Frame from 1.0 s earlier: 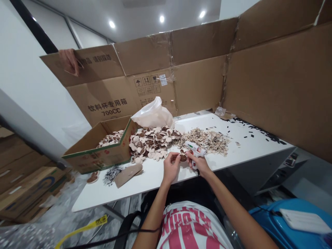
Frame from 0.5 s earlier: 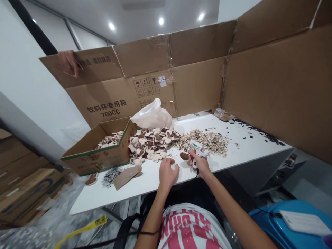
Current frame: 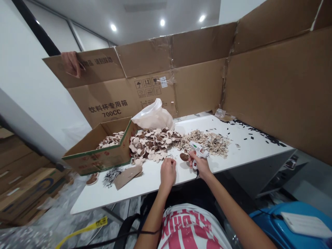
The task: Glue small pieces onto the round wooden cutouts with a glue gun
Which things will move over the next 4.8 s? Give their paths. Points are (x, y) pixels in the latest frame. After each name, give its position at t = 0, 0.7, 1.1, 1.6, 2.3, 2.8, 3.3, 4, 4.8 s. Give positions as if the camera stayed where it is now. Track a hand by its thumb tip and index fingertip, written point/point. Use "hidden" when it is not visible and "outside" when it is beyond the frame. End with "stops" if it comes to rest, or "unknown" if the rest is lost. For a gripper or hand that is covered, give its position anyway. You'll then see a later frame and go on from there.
left hand: (173, 162)/(176, 163) (180, 158)/(181, 155) (179, 158)/(179, 157) (182, 160)/(182, 159) (181, 160)/(180, 159) (183, 161)/(183, 160) (183, 161)/(181, 160) (183, 160)/(184, 162) (183, 160)/(184, 164)

